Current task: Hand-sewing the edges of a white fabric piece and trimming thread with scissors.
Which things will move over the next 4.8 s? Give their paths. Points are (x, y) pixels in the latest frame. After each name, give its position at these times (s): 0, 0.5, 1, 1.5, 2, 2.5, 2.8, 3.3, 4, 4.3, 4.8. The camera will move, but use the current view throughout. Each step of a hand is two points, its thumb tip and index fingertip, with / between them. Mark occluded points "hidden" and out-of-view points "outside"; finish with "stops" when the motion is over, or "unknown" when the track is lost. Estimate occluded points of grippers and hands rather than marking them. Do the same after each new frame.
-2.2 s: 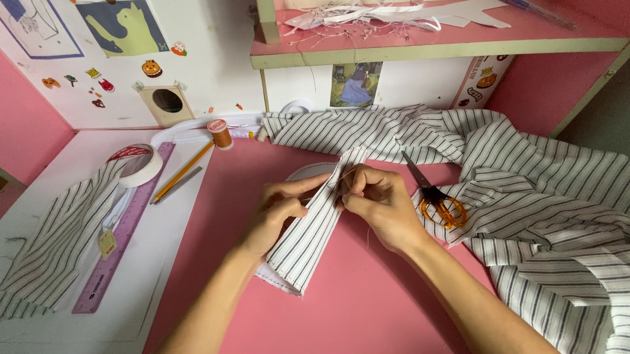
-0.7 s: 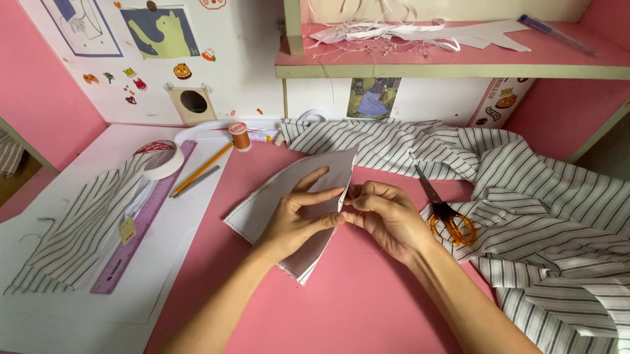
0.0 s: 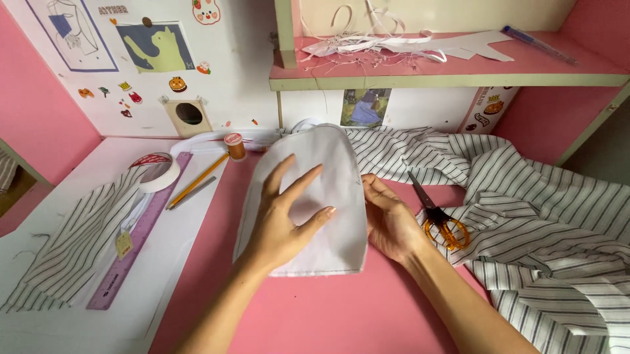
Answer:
white fabric piece with striped reverse: (313, 200) (338, 282) (347, 281) (336, 272) (337, 278) (328, 243) (325, 242) (327, 256) (338, 273) (338, 273) (346, 267)
sewing needle with thread: (360, 180) (361, 181) (362, 183) (363, 185) (327, 211) (438, 155) (464, 156) (366, 178) (335, 208) (334, 208) (330, 202)
left hand: (332, 213)/(318, 166) (329, 214)/(329, 215) (328, 211)/(329, 208) (309, 213)/(312, 212) (321, 223)/(321, 215) (286, 198)/(287, 196) (282, 198)/(282, 196) (296, 198)/(279, 214) (320, 210)/(322, 200) (319, 210)/(321, 202) (317, 207)/(325, 204)
right hand: (366, 185)/(357, 189) (347, 207)/(339, 211) (357, 198)/(341, 194) (367, 191)/(361, 186) (331, 210)/(330, 212) (441, 158)/(441, 162) (471, 160)/(468, 161) (370, 187)/(364, 179) (341, 215)/(343, 216) (343, 215)/(343, 216) (338, 205)/(332, 211)

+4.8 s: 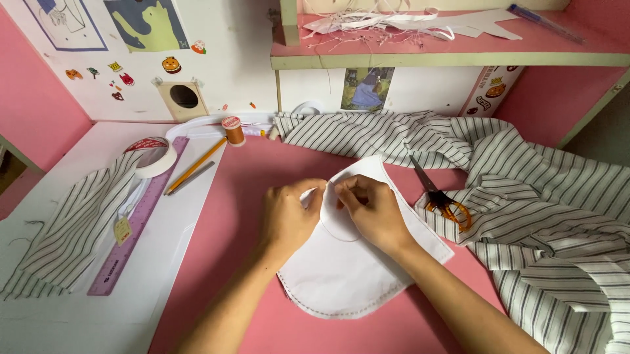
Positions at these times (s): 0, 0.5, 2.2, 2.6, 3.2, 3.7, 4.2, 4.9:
white fabric piece with striped reverse: (346, 251) (346, 250) (343, 255) (344, 252) (343, 265) (342, 258) (342, 261) (342, 255)
sewing needle with thread: (332, 185) (329, 177) (440, 144) (432, 135) (482, 132) (345, 185) (341, 190) (340, 189)
left hand: (319, 191)/(326, 188) (320, 189)/(330, 187) (85, 314)/(70, 345) (324, 190)/(333, 177) (326, 202)/(335, 194) (328, 193)/(331, 190) stops
right hand: (340, 188)/(334, 195) (363, 160)/(366, 154) (444, 147)/(438, 149) (431, 142)/(428, 139) (485, 141)/(478, 133) (352, 191)/(351, 192) (351, 196)/(352, 198) (348, 197)/(351, 197)

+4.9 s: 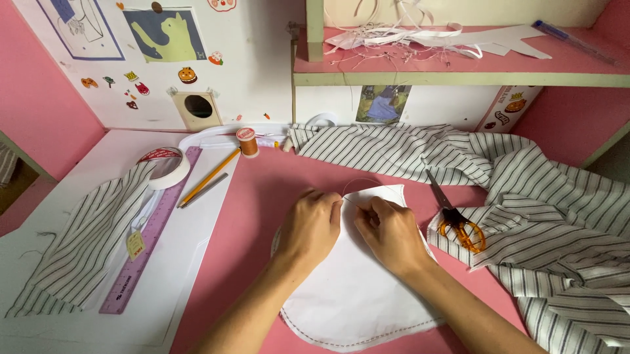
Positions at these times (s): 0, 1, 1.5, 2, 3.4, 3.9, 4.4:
white fabric piece with striped reverse: (352, 271) (330, 261) (341, 260) (343, 261) (330, 269) (360, 255) (345, 248)
sewing needle with thread: (352, 205) (318, 186) (226, 239) (230, 234) (472, 146) (367, 191) (355, 217)
left hand: (337, 206)/(339, 207) (311, 203)/(307, 211) (310, 209)/(312, 209) (317, 209)/(312, 213) (329, 200)/(344, 198) (354, 229)/(346, 175) (345, 225)/(347, 175)
right hand: (361, 213)/(364, 214) (325, 203)/(323, 210) (235, 245)/(231, 262) (241, 239)/(234, 255) (484, 146)/(471, 152) (376, 192)/(374, 201) (358, 224)/(363, 227)

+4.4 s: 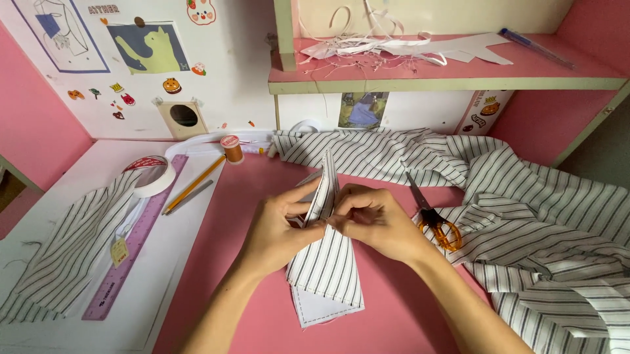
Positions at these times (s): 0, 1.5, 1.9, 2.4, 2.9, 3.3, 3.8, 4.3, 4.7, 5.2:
white fabric piece with striped reverse: (326, 251) (316, 241) (314, 239) (314, 240) (314, 240) (304, 243) (317, 234) (301, 233) (298, 233) (303, 222)
sewing needle with thread: (329, 220) (339, 202) (337, 202) (338, 201) (339, 201) (332, 197) (335, 197) (333, 201) (334, 204) (336, 210)
left hand: (321, 229)/(323, 181) (322, 210)/(323, 192) (324, 214)/(324, 193) (324, 214)/(324, 193) (324, 214)/(324, 192) (314, 209)/(321, 198) (306, 184)/(321, 177) (314, 198)/(328, 183) (317, 197)/(336, 189) (326, 214)/(338, 189)
right hand: (333, 227)/(336, 230) (339, 203)/(340, 216) (340, 204)/(340, 217) (340, 205)/(342, 217) (341, 205)/(346, 218) (340, 204)/(343, 216) (338, 201)/(342, 218) (337, 204)/(345, 221) (340, 208)/(350, 221) (342, 215)/(351, 228)

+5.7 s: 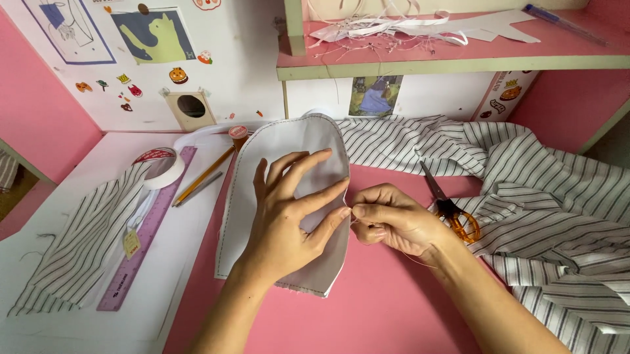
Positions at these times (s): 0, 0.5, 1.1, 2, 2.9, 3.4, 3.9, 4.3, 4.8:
white fabric piece with striped reverse: (285, 202) (318, 242) (315, 244) (316, 243) (322, 213) (311, 222) (336, 292) (349, 294) (346, 277)
sewing needle with thread: (351, 209) (347, 204) (345, 207) (345, 209) (350, 202) (358, 213) (360, 223) (352, 210) (393, 160)
left hand: (345, 207)/(350, 181) (328, 219)/(343, 185) (325, 220)/(346, 186) (324, 222)/(344, 189) (348, 217)/(349, 185) (363, 222)/(360, 190) (353, 232)/(348, 229) (351, 226)/(350, 223) (323, 209)/(324, 208)
right hand: (356, 213)/(354, 222) (353, 209)/(361, 219) (351, 212)/(359, 224) (350, 214)/(355, 226) (352, 205)/(363, 216) (363, 218)/(368, 231) (363, 219)/(372, 229) (349, 198)/(351, 218) (392, 156)/(379, 169)

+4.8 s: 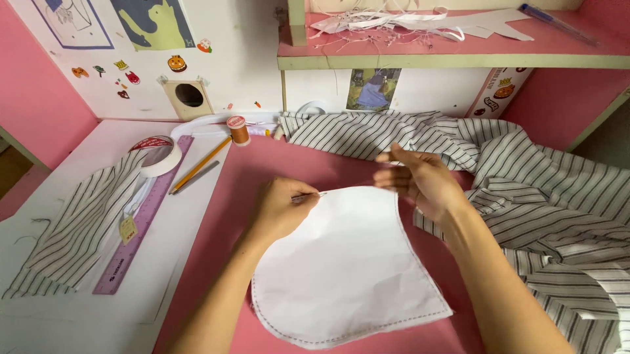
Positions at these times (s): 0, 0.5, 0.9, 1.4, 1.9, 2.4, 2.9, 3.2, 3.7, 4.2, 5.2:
white fabric piece with striped reverse: (340, 265) (341, 268) (331, 269) (321, 224) (333, 239) (336, 250) (340, 247) (342, 248) (342, 240) (337, 236) (322, 264)
sewing needle with thread: (388, 152) (360, 165) (335, 177) (439, 127) (434, 141) (339, 175) (333, 186) (332, 186) (335, 175) (336, 178) (470, 137)
left hand: (319, 199)/(320, 198) (321, 201)/(322, 196) (318, 201)/(318, 198) (280, 179)/(279, 176) (304, 179)/(305, 180) (323, 190)/(322, 184) (322, 190)/(322, 177) (320, 190)/(326, 184) (316, 183)/(328, 179) (318, 180)/(333, 177) (311, 197)/(315, 188)
right hand: (387, 149)/(374, 162) (357, 190)/(354, 171) (343, 177)/(338, 177) (445, 133)/(441, 131) (435, 150)/(430, 138) (341, 188)/(341, 185) (339, 193)/(341, 196) (342, 192)/(342, 198) (334, 176)/(325, 190) (342, 182)/(332, 186) (478, 138)/(471, 142)

